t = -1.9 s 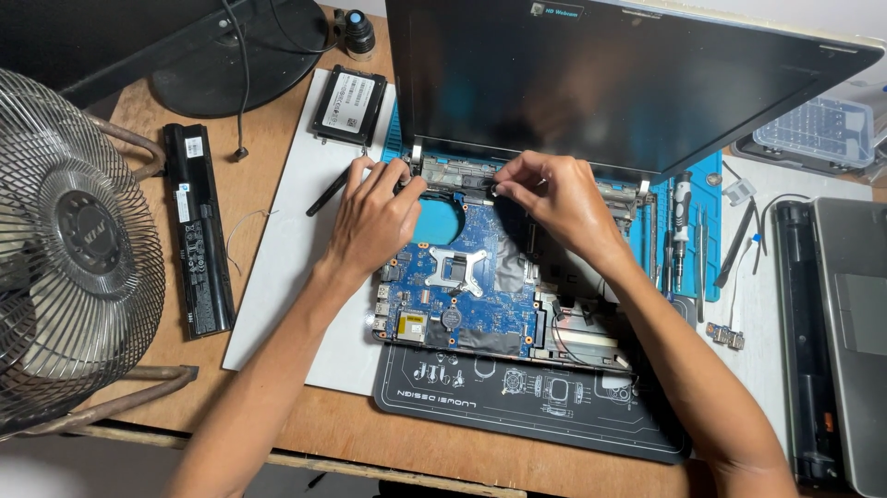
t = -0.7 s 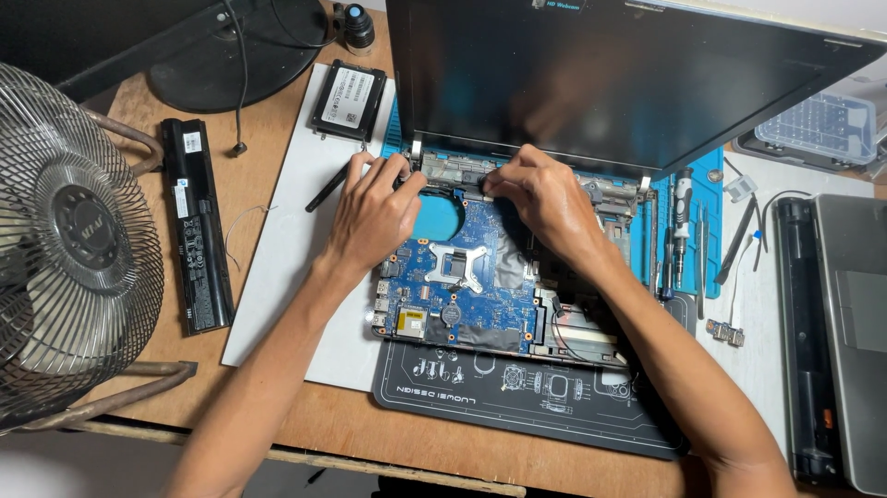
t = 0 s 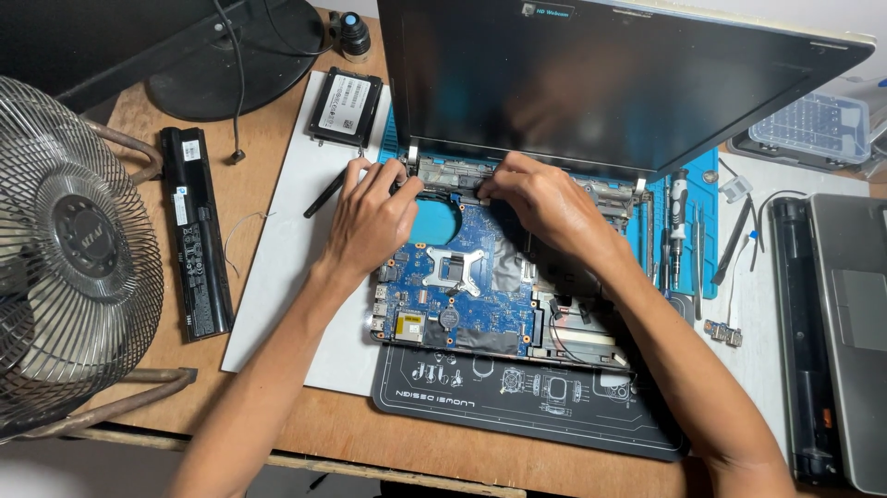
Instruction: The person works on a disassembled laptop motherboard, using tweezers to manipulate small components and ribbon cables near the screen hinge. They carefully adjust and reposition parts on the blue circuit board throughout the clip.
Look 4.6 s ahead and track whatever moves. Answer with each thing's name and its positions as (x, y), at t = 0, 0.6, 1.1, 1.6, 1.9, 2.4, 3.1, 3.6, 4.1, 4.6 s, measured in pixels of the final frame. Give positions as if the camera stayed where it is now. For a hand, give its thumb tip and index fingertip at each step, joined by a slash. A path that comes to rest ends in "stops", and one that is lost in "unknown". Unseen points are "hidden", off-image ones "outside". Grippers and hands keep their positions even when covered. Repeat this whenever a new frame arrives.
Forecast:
right hand: (493, 191)/(486, 193) (497, 188)/(504, 198) (500, 188)/(495, 197) (502, 191)/(489, 196) (500, 192)/(493, 197) (498, 190)/(503, 202) (502, 193)/(494, 199) (499, 188)/(507, 199) (501, 190)/(503, 198) (503, 192)/(494, 199)

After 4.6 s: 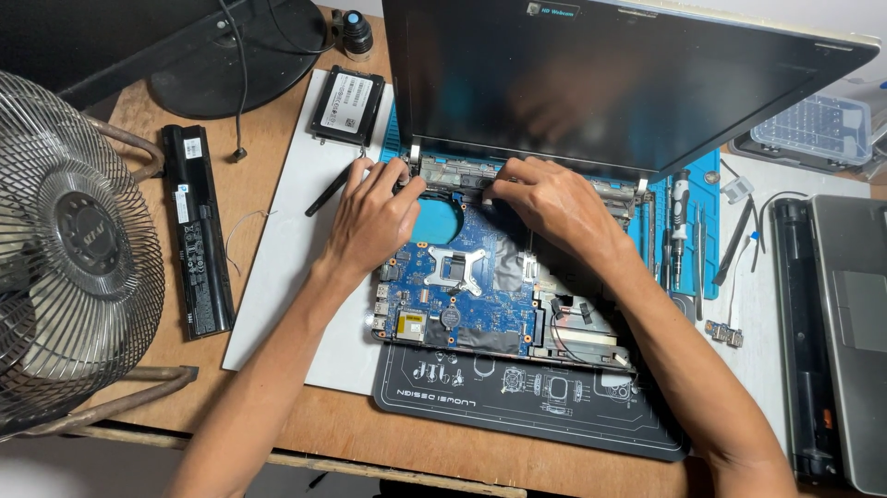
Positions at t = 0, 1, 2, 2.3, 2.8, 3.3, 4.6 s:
silver metal tweezers: (699, 261) (699, 261) (699, 261) (699, 261) (699, 261) (657, 192) (598, 174)
left hand: (406, 193)/(420, 197) (407, 193)/(420, 196) (409, 189)/(421, 192) (348, 194)/(363, 188) (409, 239)/(431, 223) (458, 217)/(468, 197) (484, 220)/(492, 209)
right hand: (507, 192)/(497, 198) (495, 189)/(500, 195) (553, 179)/(545, 187) (634, 135)/(633, 143) (593, 170)/(591, 158) (651, 198)/(657, 171) (558, 183)/(553, 174)

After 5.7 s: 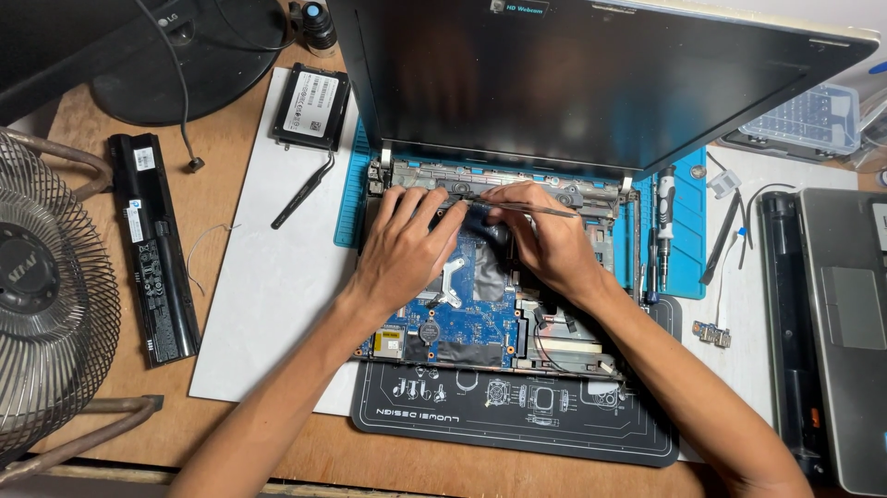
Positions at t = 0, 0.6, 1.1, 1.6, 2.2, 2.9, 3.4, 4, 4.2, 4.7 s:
silver metal tweezers: (520, 206) (522, 203) (522, 202) (532, 190) (523, 200) stops
left hand: (452, 224)/(463, 211) (452, 224)/(463, 210) (452, 224)/(464, 209) (451, 223)/(469, 201) (450, 216)/(470, 197) (458, 207)/(463, 206) stops

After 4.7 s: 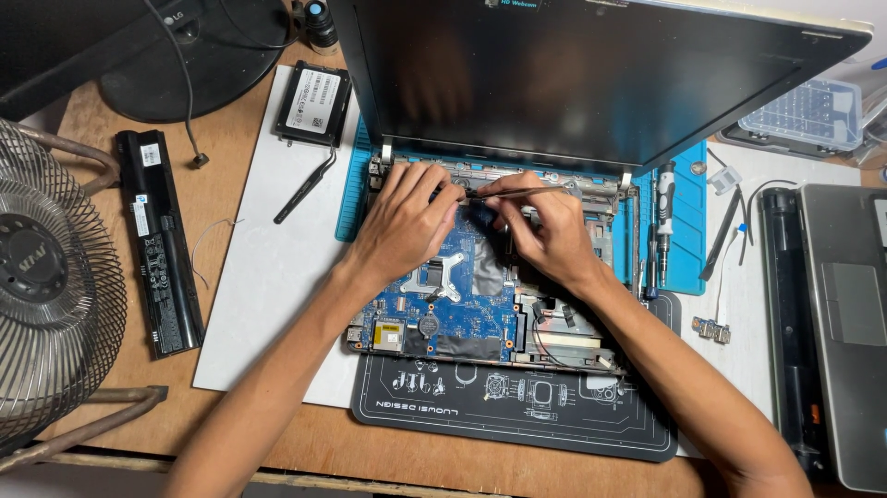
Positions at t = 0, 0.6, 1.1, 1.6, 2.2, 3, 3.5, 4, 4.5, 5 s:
silver metal tweezers: (521, 191) (519, 186) (521, 182) (526, 182) (530, 175) stops
right hand: (493, 199)/(486, 193) (490, 194)/(483, 188) (492, 192)/(487, 183) (494, 192)/(489, 183) (495, 187)/(491, 173) stops

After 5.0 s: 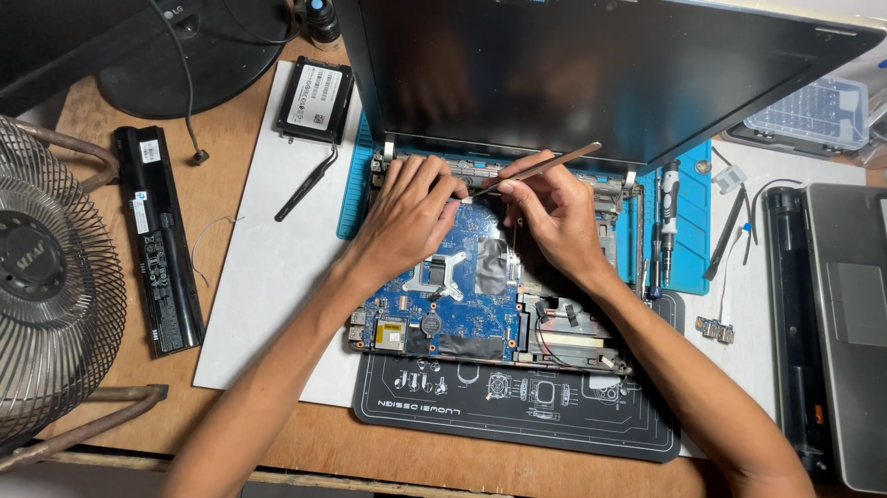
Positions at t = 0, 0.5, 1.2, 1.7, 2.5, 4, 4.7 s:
silver metal tweezers: (535, 169) (531, 173) (529, 188) (536, 181) (526, 192) (560, 176) (519, 186)
left hand: (453, 202)/(459, 203) (454, 202)/(459, 204) (455, 202)/(457, 201) (456, 202)/(456, 201) (453, 201)/(455, 204) (438, 188)/(442, 189) (441, 191)/(444, 196)
right hand: (502, 183)/(497, 169) (500, 183)/(496, 170) (501, 193)/(493, 180) (511, 188)/(502, 179) (500, 192)/(489, 196) (511, 185)/(513, 175) (487, 191)/(490, 188)

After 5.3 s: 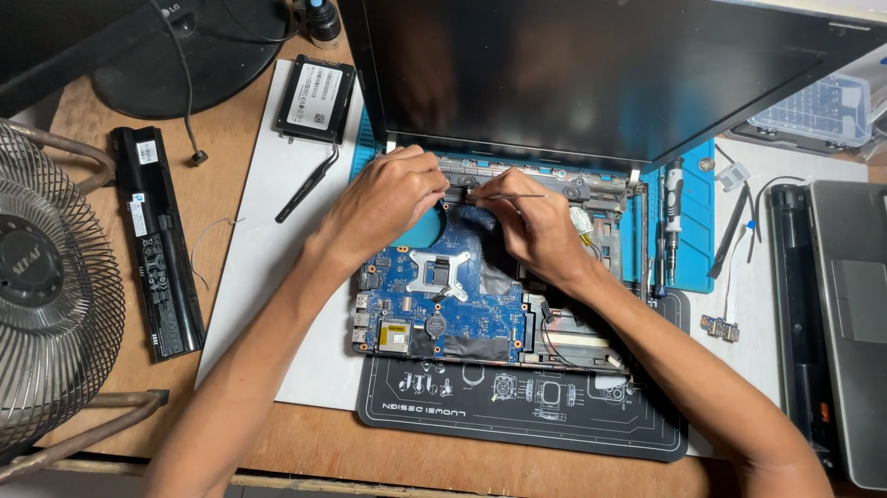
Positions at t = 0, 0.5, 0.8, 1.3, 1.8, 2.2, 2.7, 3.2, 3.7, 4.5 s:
silver metal tweezers: (506, 195) (509, 198) (531, 178) (541, 154) (542, 152) (538, 152) (536, 155) (563, 148) (498, 195) (487, 193)
left hand: (436, 192)/(439, 199) (441, 192)/(441, 199) (433, 181)/(436, 192) (428, 175)/(441, 180) (432, 177)/(443, 181) (433, 178)/(444, 182) (441, 190)/(446, 184) (420, 193)/(433, 189) (404, 191)/(426, 208) (418, 194)/(429, 201)
right hand: (482, 194)/(474, 204) (484, 193)/(476, 204) (502, 183)/(499, 179) (511, 167)/(507, 154) (509, 163)/(508, 151) (505, 162)/(505, 154) (504, 160)/(503, 152) (532, 156)/(529, 145) (493, 209)/(490, 189) (479, 200)/(464, 183)

